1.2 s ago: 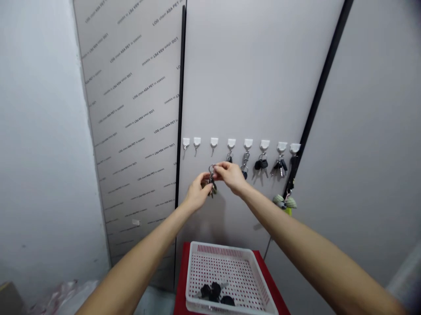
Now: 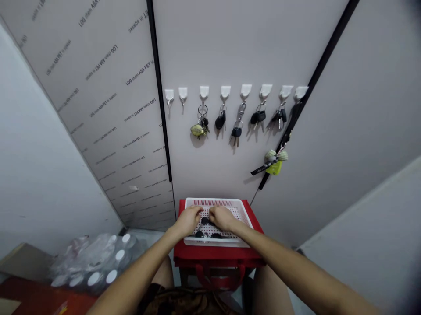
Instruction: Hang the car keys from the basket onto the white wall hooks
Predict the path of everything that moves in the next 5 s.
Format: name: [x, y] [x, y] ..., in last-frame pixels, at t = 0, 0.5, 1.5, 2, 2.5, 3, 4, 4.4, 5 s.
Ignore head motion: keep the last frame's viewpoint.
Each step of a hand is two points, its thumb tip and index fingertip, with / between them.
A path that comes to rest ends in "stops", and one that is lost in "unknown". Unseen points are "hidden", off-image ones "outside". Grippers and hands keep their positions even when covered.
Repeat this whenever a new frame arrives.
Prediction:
small single black key: [205, 220] [202, 192] [181, 117] stops
black and silver key bunch: [207, 235] [207, 235] [207, 235] [205, 235] [203, 228] [187, 184] [164, 111] [170, 119] [170, 119]
left hand: [199, 217]/[206, 212] [206, 198]/[207, 190] [177, 125]/[176, 123] [194, 206]/[197, 204] [196, 209]/[198, 206] [184, 185]/[185, 182] [161, 109]/[160, 107] [174, 152]/[172, 147] [229, 124]/[202, 88]
right hand: [211, 218]/[211, 220] [204, 190]/[206, 192] [181, 107]/[182, 109] [218, 240]/[213, 236] [205, 219]/[201, 220] [187, 175]/[189, 178] [169, 100]/[169, 106] [185, 145]/[182, 136] [230, 125]/[249, 86]

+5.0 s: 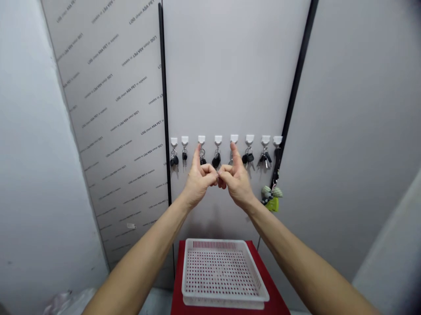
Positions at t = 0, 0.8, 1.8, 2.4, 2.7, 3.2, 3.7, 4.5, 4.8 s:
key bunch with round brass charm: [203, 159] [194, 164] [190, 191] [208, 264] [218, 264] stops
black and silver key bunch: [174, 160] [175, 158] [177, 152] [176, 135] [190, 162] [206, 268] [205, 250] hidden hidden
black-headed key pair: [216, 160] [216, 160] [216, 160] [216, 160] [216, 160] [218, 154] [212, 239] hidden hidden
black keys with metal clip: [231, 167] [231, 167] [231, 167] [231, 167] [231, 167] [231, 167] [231, 167] [240, 158] [240, 153]
wide black-headed key bunch: [248, 158] [248, 158] [248, 158] [248, 158] [248, 158] [248, 158] [248, 158] [254, 149] [243, 152]
left hand: [219, 174]/[198, 145] [184, 163]/[173, 154] [178, 156]/[178, 157] [174, 137]/[174, 139] [189, 165]/[190, 169] [201, 266]/[207, 267] [201, 268]/[207, 254] [244, 158]/[241, 161] [244, 146]/[243, 149]
right hand: [220, 173]/[232, 145] [196, 163]/[199, 162] [198, 170]/[200, 174] [220, 262]/[218, 267] [217, 201]/[212, 200] [222, 150]/[220, 151] [219, 239]/[215, 240] [257, 149]/[254, 151] [245, 155]/[243, 157]

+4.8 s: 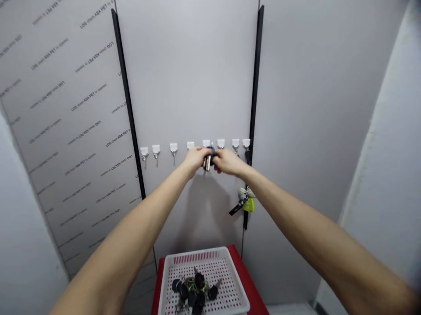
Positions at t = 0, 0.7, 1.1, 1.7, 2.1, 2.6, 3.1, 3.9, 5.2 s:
multi-key bunch with black fob: [236, 162] [236, 162] [235, 160] [243, 156] [225, 159] [201, 257] hidden hidden hidden
black strap keychain with green plush: [247, 197] [247, 197] [247, 197] [265, 184] [238, 197] [218, 279] [229, 299] [229, 299] [237, 260]
left hand: [211, 153]/[210, 156] [187, 276]/[191, 268] [185, 290]/[191, 281] [185, 291]/[192, 285] [185, 288]/[191, 282] [185, 288]/[190, 278] [189, 247]/[191, 256] [199, 205]/[206, 229] [227, 230]/[226, 222]
right hand: [214, 161]/[212, 164] [239, 167]/[244, 162] [236, 158]/[238, 165] [238, 147]/[247, 154] [229, 148]/[233, 159] [204, 244]/[211, 256] [208, 250]/[211, 261] [217, 203]/[218, 227] [237, 196]/[230, 202]

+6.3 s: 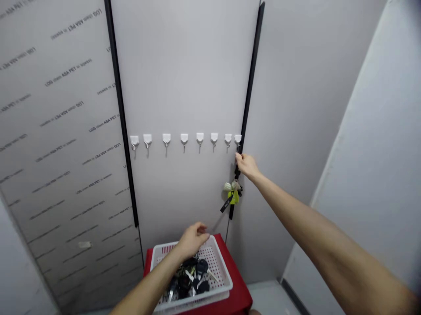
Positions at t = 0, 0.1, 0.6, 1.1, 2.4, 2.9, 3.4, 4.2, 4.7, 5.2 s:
black keys with metal clip: hidden hidden hidden [200, 251] [204, 224] [229, 157] [225, 165] stops
wide black-headed key bunch: hidden hidden hidden hidden hidden hidden hidden [188, 265] [185, 235] [192, 235]
left hand: [208, 235]/[207, 229] [197, 244]/[197, 236] [182, 271]/[184, 260] [180, 266]/[182, 260] [194, 214]/[195, 210] [192, 228]/[194, 226] [179, 269]/[180, 262] [180, 272]/[181, 271] [180, 235]/[181, 241] [192, 242]/[192, 247]
right hand: [237, 155]/[236, 160] [236, 165]/[236, 164] [192, 266]/[188, 256] [197, 244]/[201, 245] [204, 204]/[203, 206] [230, 148]/[230, 150] [209, 202]/[204, 196] [194, 266]/[186, 266] [196, 228]/[194, 239] [192, 227]/[194, 227]

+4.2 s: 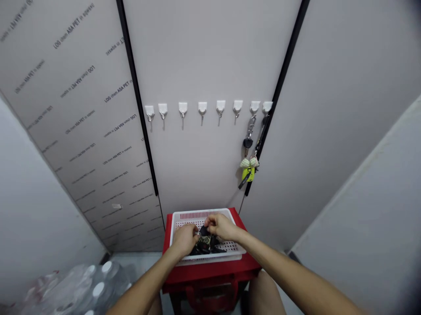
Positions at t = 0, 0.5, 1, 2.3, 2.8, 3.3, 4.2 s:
wide black-headed key bunch: [205, 231] [202, 206] [209, 206] [233, 144] [232, 129] stops
left hand: [198, 235]/[198, 235] [198, 205]/[199, 211] [210, 212]/[210, 216] [209, 187]/[210, 189] [202, 201]/[204, 203] [197, 235]/[198, 228] [198, 197]/[199, 201]
right hand: [211, 232]/[204, 231] [214, 200]/[211, 209] [211, 198]/[212, 199] [238, 134]/[238, 137] [240, 117]/[236, 118] [209, 246]/[204, 239] [210, 204]/[211, 208]

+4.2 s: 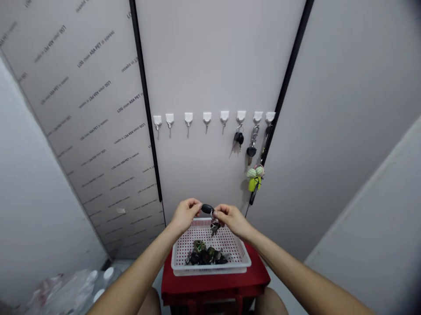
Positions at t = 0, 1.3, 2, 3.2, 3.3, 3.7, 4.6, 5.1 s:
key bunch with round brass charm: [199, 249] [199, 249] [206, 256] [200, 222] [201, 222] [212, 187] [204, 147] [204, 147]
multi-key bunch with black fob: [212, 219] [220, 139] stops
left hand: [202, 204]/[202, 209] [211, 198]/[211, 192] [197, 255]/[205, 253] [193, 202]/[191, 200] [189, 198]/[187, 196] [194, 184]/[195, 180] [200, 187]/[200, 176] [203, 265]/[208, 254]
right hand: [213, 212]/[214, 216] [223, 144]/[222, 139] [214, 259]/[210, 257] [201, 228]/[200, 234] [204, 220]/[203, 226] [209, 169]/[208, 172] [211, 136]/[210, 132] [215, 267]/[209, 255]

